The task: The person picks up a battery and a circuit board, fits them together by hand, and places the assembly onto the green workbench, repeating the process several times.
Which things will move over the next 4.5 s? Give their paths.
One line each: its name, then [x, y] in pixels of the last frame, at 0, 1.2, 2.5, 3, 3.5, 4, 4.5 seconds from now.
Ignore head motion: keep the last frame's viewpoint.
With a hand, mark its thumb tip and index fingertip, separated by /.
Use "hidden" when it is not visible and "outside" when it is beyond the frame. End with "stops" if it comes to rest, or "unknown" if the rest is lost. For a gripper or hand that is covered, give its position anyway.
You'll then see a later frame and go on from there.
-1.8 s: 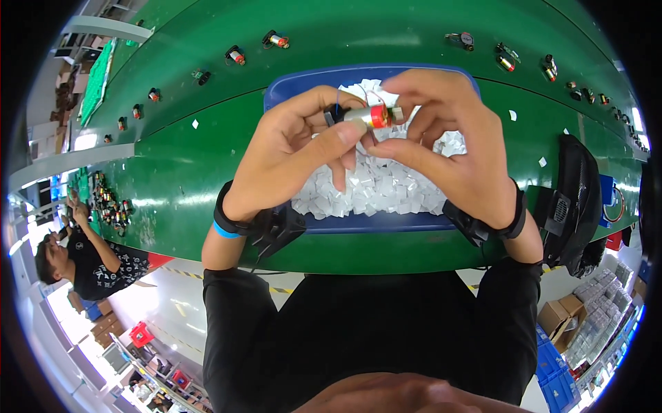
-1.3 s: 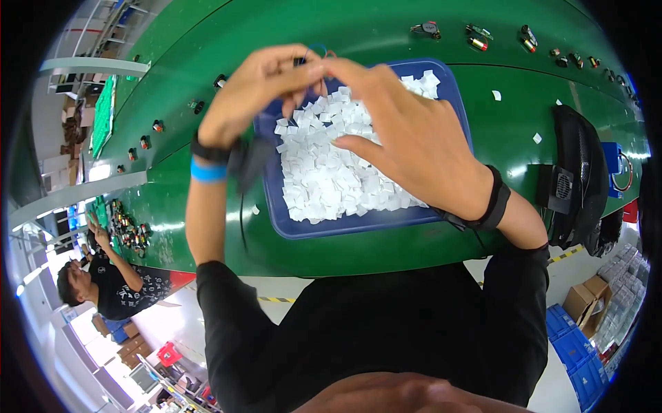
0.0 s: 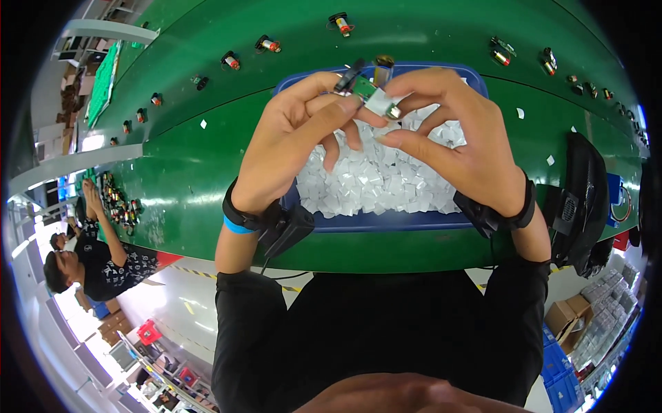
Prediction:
red-tipped battery and circuit board assembly: [370, 88] [364, 114] [367, 133] [379, 118] [373, 106] [372, 121] [377, 124]
left hand: [350, 99]/[366, 91] [353, 114]/[356, 104] [360, 137]/[377, 108] [374, 142]/[382, 106] [371, 125]/[368, 85] [373, 138]/[370, 97] [371, 130]/[384, 125]
right hand: [393, 133]/[397, 93] [424, 91]/[418, 72] [398, 152]/[388, 138] [406, 127]/[400, 118] [406, 131]/[415, 112] [401, 135]/[404, 116] [396, 143]/[390, 110]

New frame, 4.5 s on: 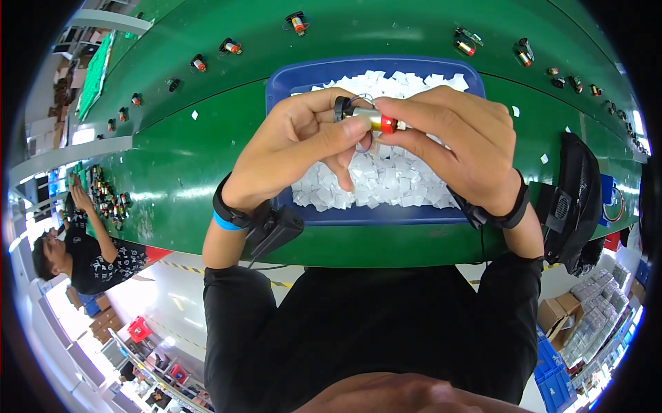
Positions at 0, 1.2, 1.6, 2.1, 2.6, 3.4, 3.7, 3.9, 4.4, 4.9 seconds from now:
red-tipped battery and circuit board assembly: [369, 118] [358, 22] stops
red-tipped battery and circuit board assembly: [467, 42] [467, 42] [467, 44] [438, 88] [387, 103] [376, 85] [373, 86] [366, 77] [372, 109] [371, 107]
left hand: [363, 124]/[376, 119] [377, 19]/[366, 16] [443, 34]/[443, 20] [381, 106]/[380, 81] [361, 125]/[363, 111] [358, 108]/[354, 104] [359, 121]/[344, 89] [361, 119]/[344, 78] [362, 119]/[358, 83] [376, 136]/[382, 102]
right hand: [388, 138]/[384, 104] [393, 168]/[394, 152] [406, 169]/[412, 160] [411, 99]/[419, 82] [406, 121]/[409, 117] [409, 120]/[404, 107] [408, 109]/[408, 85] [420, 97]/[417, 68] [399, 133]/[392, 111] [404, 121]/[398, 111]

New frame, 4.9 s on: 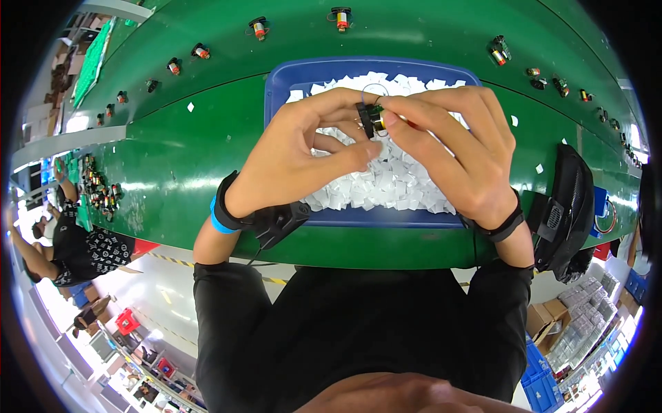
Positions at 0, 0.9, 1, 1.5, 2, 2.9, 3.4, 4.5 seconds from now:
red-tipped battery and circuit board assembly: [380, 119] [391, 122] [389, 124] [388, 125] [324, 25] stops
red-tipped battery and circuit board assembly: [500, 51] [500, 51] [500, 51] [500, 51] [500, 51] [492, 62] [493, 68] [398, 114]
left hand: [376, 141]/[383, 106] [378, 140]/[373, 96] [378, 137]/[374, 95] [374, 126]/[382, 108] [320, 33]/[312, 41] [492, 53]/[479, 36] [503, 73]/[501, 57] [378, 144]/[388, 120]
right hand: [405, 127]/[401, 118] [395, 138]/[405, 101] [400, 135]/[414, 91] [392, 135]/[393, 101] [384, 166]/[379, 107] [400, 172]/[396, 93] [430, 151]/[427, 116] [432, 134]/[423, 121]

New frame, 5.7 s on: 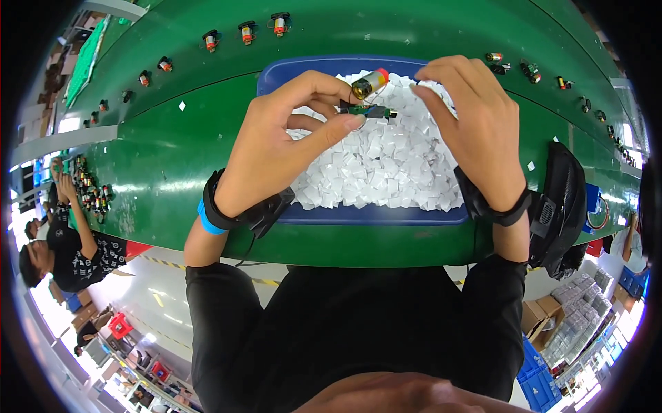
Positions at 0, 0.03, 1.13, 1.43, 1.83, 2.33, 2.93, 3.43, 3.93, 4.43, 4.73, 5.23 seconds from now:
red-tipped battery and circuit board assembly: [368, 98] [369, 99] [361, 139] [361, 126] [361, 121] [349, 101] [360, 123] [382, 100] [363, 19] [350, 17] [341, 16] [341, 16]
red-tipped battery and circuit board assembly: [498, 63] [498, 63] [498, 63] [498, 63] [498, 63] [498, 63] [498, 63] [498, 63] [498, 63] [478, 50] [412, 95] [369, 102]
left hand: [356, 123]/[349, 97] [357, 126]/[351, 99] [347, 108]/[366, 104] [349, 128]/[369, 107] [356, 145]/[371, 109] [356, 121]/[361, 81] [354, 132]/[365, 98] [354, 110]/[364, 75] [359, 12]/[353, 0] [477, 39]/[463, 27] [388, 95]/[388, 82] [321, 82]/[322, 63]
right hand: [422, 102]/[427, 87] [426, 96]/[431, 81] [381, 151]/[387, 136] [385, 145]/[379, 126] [392, 134]/[387, 117] [401, 130]/[410, 100] [376, 139]/[370, 130] [377, 125]/[371, 100] [372, 177]/[374, 150] [411, 129]/[419, 114] [430, 95]/[443, 80] [407, 132]/[403, 117]

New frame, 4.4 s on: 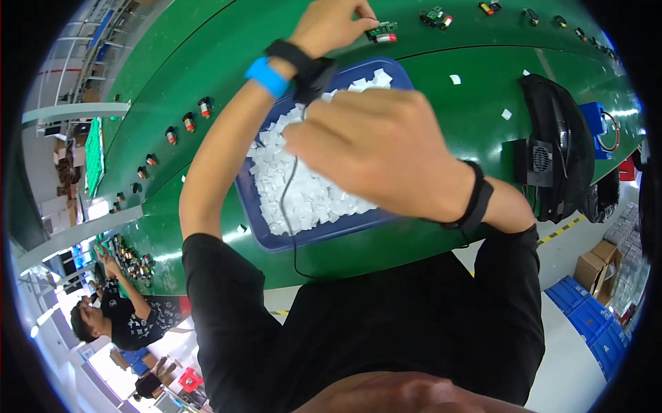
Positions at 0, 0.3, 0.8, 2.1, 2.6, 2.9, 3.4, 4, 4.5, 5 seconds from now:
red-tipped battery and circuit board assembly: [382, 32] [296, 123] [272, 143] [289, 158] [280, 159] [283, 169] [285, 152] [276, 144] [275, 157] [270, 150]
left hand: [383, 21]/[368, 17] [299, 124]/[295, 114] [234, 145]/[236, 128] [277, 153]/[285, 152] [258, 136]/[285, 140] [282, 148]/[300, 148] [293, 166]/[299, 138] [295, 159]/[287, 129] [287, 168]/[267, 139] [270, 158]/[276, 130]
right hand: [317, 146]/[308, 134] [325, 109]/[320, 93] [317, 150]/[297, 143] [318, 160]/[299, 149] [322, 160]/[292, 151] [321, 175]/[295, 172] [319, 150]/[298, 147] [311, 147]/[282, 144] [299, 172]/[303, 146] [309, 161]/[308, 135]

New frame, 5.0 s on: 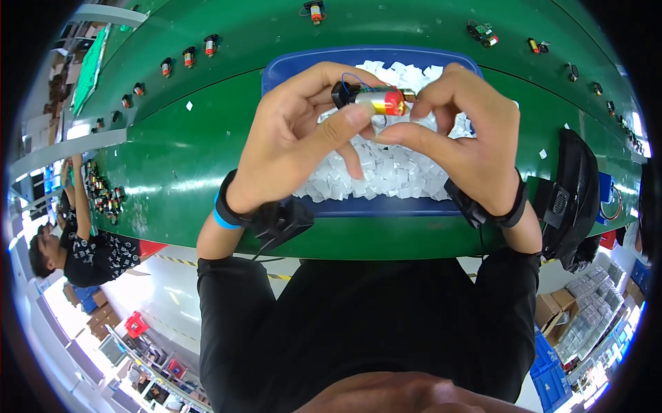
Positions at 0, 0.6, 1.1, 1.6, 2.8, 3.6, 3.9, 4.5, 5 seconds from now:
red-tipped battery and circuit board assembly: [372, 100] [306, 18] [279, 21] [252, 26] stops
red-tipped battery and circuit board assembly: [482, 34] [482, 34] [482, 34] [457, 23] [377, 76] [392, 93] [382, 102] [374, 106] [390, 101]
left hand: [371, 110]/[379, 81] [298, 14]/[305, 24] outside [449, 30]/[436, 13] [367, 106]/[357, 85] [376, 129]/[370, 105] [372, 114]/[364, 108] [372, 124]/[385, 102] [391, 132]/[391, 96]
right hand: [399, 131]/[413, 102] [382, 131]/[381, 94] [386, 168]/[411, 161] [391, 150]/[410, 143] [404, 108]/[403, 86] [408, 110]/[401, 83] [410, 120]/[406, 101] [411, 121]/[406, 109] [409, 123]/[409, 111]

